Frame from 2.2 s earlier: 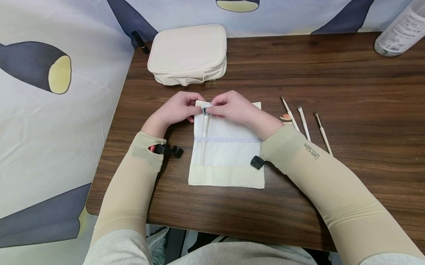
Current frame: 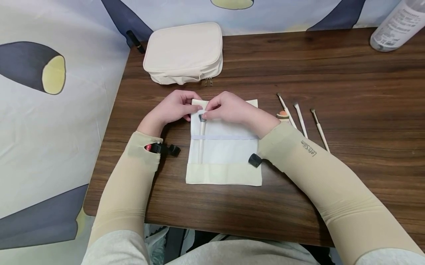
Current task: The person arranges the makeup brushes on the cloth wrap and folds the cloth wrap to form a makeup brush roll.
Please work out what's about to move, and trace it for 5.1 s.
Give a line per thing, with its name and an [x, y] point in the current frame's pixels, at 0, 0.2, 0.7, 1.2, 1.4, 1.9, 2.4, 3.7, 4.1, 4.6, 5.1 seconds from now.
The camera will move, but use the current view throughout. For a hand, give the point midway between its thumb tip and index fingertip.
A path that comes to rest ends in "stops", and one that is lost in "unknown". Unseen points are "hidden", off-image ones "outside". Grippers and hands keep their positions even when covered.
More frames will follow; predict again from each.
gold wide-headed makeup brush: [283, 118] [283, 118] [283, 118] [283, 118] [283, 118] [283, 118] [283, 118] [283, 142] [281, 138] [281, 137] [282, 133]
right hand: [198, 117] [199, 118] [201, 107] [208, 93] [216, 88] [244, 90] [263, 115] [270, 128] [266, 123] [265, 124] [267, 120]

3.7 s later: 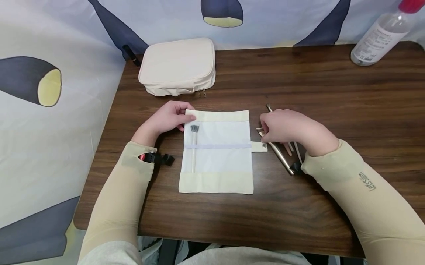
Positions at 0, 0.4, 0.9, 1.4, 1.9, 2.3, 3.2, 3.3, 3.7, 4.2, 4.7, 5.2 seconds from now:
gold wide-headed makeup brush: [275, 149] [273, 146] [273, 144] [274, 141] [271, 140] [264, 139] [253, 139] [250, 137] [248, 138] [243, 138] stops
right hand: [262, 136] [258, 132] [258, 133] [259, 128] [254, 129] [251, 128] [242, 126] [240, 125] stops

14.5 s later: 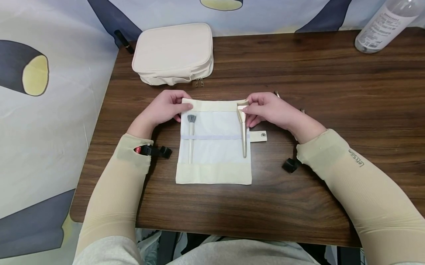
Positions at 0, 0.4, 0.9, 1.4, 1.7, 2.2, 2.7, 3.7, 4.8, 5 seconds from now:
gold wide-headed makeup brush: [244, 129] [244, 129] [244, 129] [243, 129] [244, 128] [243, 126] [242, 126] [236, 122] stops

